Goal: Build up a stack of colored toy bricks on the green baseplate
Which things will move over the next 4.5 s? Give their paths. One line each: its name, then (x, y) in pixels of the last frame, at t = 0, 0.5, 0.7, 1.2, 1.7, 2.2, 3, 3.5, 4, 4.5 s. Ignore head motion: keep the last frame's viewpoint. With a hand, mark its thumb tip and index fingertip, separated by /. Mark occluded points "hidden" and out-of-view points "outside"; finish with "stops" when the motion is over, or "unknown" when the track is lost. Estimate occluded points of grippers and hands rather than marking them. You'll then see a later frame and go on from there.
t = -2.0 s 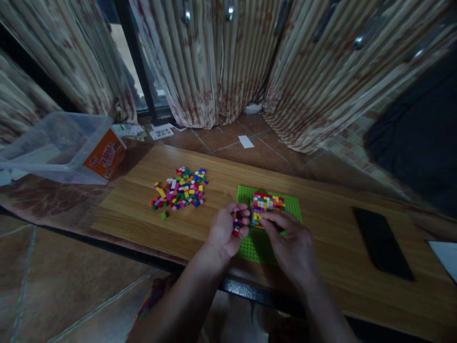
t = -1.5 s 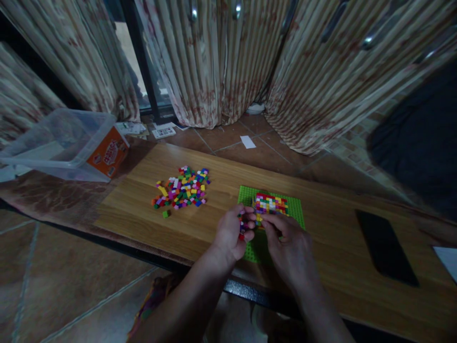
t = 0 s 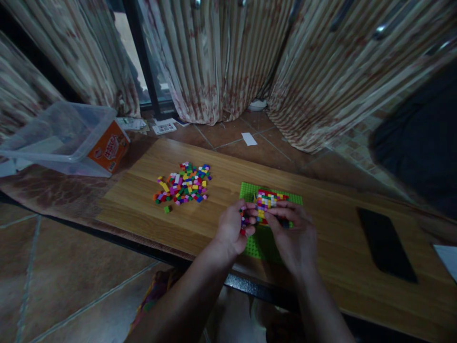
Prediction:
handful of small colored bricks: (243, 223) (243, 221) (237, 211) (244, 207) (241, 205) (235, 208) stops
small red brick: hidden hidden (237, 223) (239, 222) (258, 215) (274, 216) (272, 215) (272, 211) hidden hidden
left hand: (246, 204)/(254, 206) (247, 204)/(253, 206) (240, 193)/(249, 195) (239, 187)/(255, 185) (234, 184)/(249, 182) (231, 190)/(240, 194) (233, 192)/(242, 194) (232, 192)/(243, 193) (233, 192)/(242, 193) (236, 193)/(245, 195)
right hand: (269, 212)/(267, 214) (268, 212)/(265, 213) (270, 212)/(266, 211) (242, 226)/(240, 224) (262, 218)/(258, 214) (278, 220)/(270, 215) (275, 218)/(268, 211) (274, 212)/(272, 209) (271, 212)/(270, 209) (271, 212)/(268, 211)

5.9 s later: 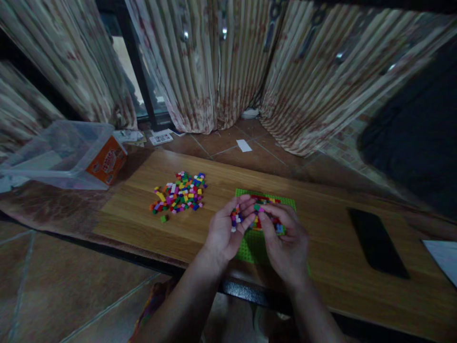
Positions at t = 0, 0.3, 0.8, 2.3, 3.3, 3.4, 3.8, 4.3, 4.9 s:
small pink brick: (261, 210) (261, 210) (261, 215) (262, 220) (263, 222) hidden hidden hidden hidden
small teal-green brick: (257, 207) (257, 207) (255, 210) hidden hidden hidden (256, 206) (264, 217) (265, 217)
left hand: (238, 199)/(247, 198) (258, 202)/(254, 216) (259, 205)/(252, 215) (245, 198)/(244, 206) (246, 199)/(248, 208) (247, 200)/(249, 208) (261, 206)/(257, 215) (269, 212)/(262, 223) (270, 211)/(263, 220)
right hand: (263, 215)/(259, 209) (262, 216)/(259, 211) (263, 217)/(259, 212) (266, 223)/(265, 220) (263, 221)/(267, 214) (263, 221)/(266, 214) (276, 218)/(273, 209) (265, 221)/(261, 216) (266, 222)/(263, 213)

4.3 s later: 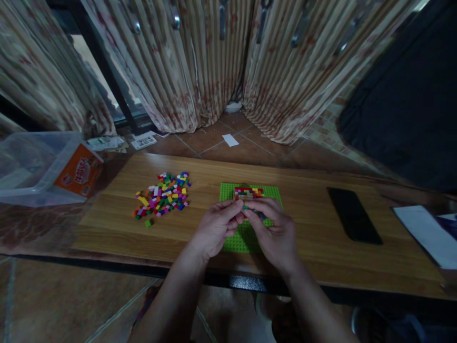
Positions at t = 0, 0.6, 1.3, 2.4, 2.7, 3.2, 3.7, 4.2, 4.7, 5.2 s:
handful of small colored bricks: hidden hidden (215, 209) (217, 210) (220, 209) (229, 214) (232, 221) (216, 212) stops
small dark green brick: hidden hidden hidden hidden hidden hidden (235, 210) (265, 194) (264, 197) (272, 200)
left hand: (248, 203)/(243, 214) (248, 202)/(244, 211) (224, 191)/(227, 198) (221, 191)/(227, 197) (219, 191)/(229, 189) (226, 193)/(244, 192) (233, 197)/(234, 205) (217, 196)/(224, 194) stops
right hand: (246, 212)/(242, 207) (247, 213)/(243, 204) (253, 214)/(253, 210) (251, 213)/(255, 208) (258, 208)/(260, 201) (244, 213)/(236, 203) (242, 212)/(232, 209) (268, 200)/(266, 194) (266, 203)/(265, 195) (275, 200)/(273, 198)

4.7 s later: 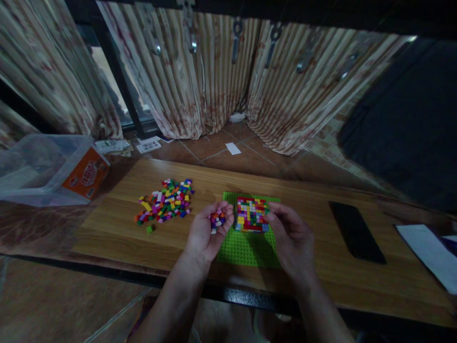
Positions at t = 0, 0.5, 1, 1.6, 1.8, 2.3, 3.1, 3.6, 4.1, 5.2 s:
handful of small colored bricks: (217, 220) (218, 220) (219, 221) (217, 219) (217, 220) (217, 220) (224, 218) (227, 219) (231, 222) (224, 216)
small dark green brick: (267, 209) (275, 212) (263, 218) (256, 222) (257, 223) hidden hidden hidden hidden hidden
small green brick: hidden hidden hidden hidden hidden hidden hidden hidden (229, 228) (242, 219)
left hand: (219, 206)/(224, 204) (218, 205)/(224, 205) (218, 205)/(225, 206) (218, 205)/(224, 205) (218, 205)/(224, 205) (217, 205)/(223, 205) (218, 198)/(234, 194) (222, 201)/(240, 196) (228, 206)/(243, 199) (219, 203)/(231, 194)
right hand: (269, 215)/(268, 207) (278, 212)/(275, 210) (267, 222)/(258, 217) (258, 225)/(255, 226) (258, 225)/(257, 225) (260, 217)/(263, 207) (258, 217)/(261, 205) (230, 234)/(225, 224) (242, 220)/(237, 214) (243, 224)/(241, 220)

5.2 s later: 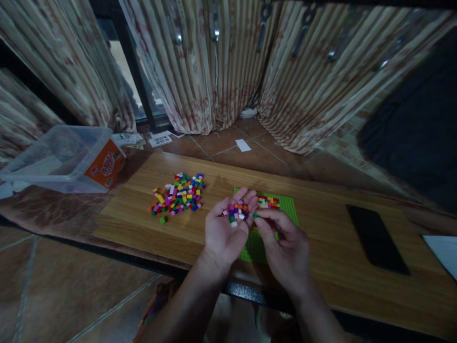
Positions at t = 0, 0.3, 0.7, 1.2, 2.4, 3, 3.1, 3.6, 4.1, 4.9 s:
handful of small colored bricks: (236, 212) (230, 209) (225, 211) (226, 211) (227, 211) (240, 212) (241, 211) (238, 211) (242, 210) (235, 214)
small green brick: (256, 216) (274, 214) (282, 219) (271, 221) hidden hidden hidden hidden hidden hidden
small green brick: hidden hidden hidden hidden hidden (236, 219) (237, 220) (234, 220) (237, 221) (290, 216)
left hand: (232, 199)/(245, 190) (227, 197)/(238, 186) (225, 200)/(230, 191) (225, 201)/(230, 193) (225, 198)/(233, 193) (234, 197)/(250, 190) (236, 198)/(252, 192) (237, 200)/(253, 194) (239, 201)/(256, 194) (236, 203)/(242, 195)
right hand: (257, 221)/(254, 217) (276, 217)/(274, 211) (284, 222)/(280, 219) (273, 223)/(267, 224) (273, 216)/(278, 204) (254, 225)/(250, 215) (244, 226)/(240, 217) (241, 225)/(234, 219) (243, 223)/(235, 219) (295, 217)/(291, 215)

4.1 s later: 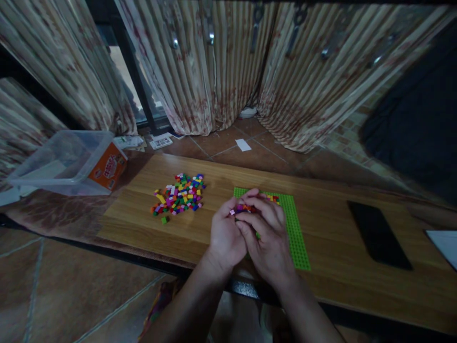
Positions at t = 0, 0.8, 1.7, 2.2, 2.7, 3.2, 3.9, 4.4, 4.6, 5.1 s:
handful of small colored bricks: (241, 209) (235, 213) (231, 213) (230, 213) (231, 214) (244, 211) (252, 218) (242, 211) (235, 208) (233, 207)
small green brick: (236, 219) (290, 213) (275, 220) (274, 220) (274, 218) hidden hidden hidden hidden hidden
small orange brick: hidden (238, 209) (235, 210) (234, 210) (236, 211) (248, 208) (257, 212) (291, 208) (295, 209) (279, 216)
left hand: (239, 199)/(255, 192) (236, 201)/(241, 194) (233, 201)/(237, 195) (232, 201)/(236, 195) (233, 201)/(238, 196) (240, 197)/(254, 189) (247, 200)/(262, 193) (241, 198)/(255, 190) (235, 196)/(247, 187) (231, 195)/(242, 185)
right hand: (242, 221)/(235, 218) (295, 215)/(290, 212) (278, 221)/(274, 218) (276, 223)/(275, 218) (274, 222)/(276, 215) (281, 216)/(282, 211) (265, 216)/(258, 208) (289, 213)/(288, 206) (296, 214)/(289, 208) (281, 220)/(280, 216)

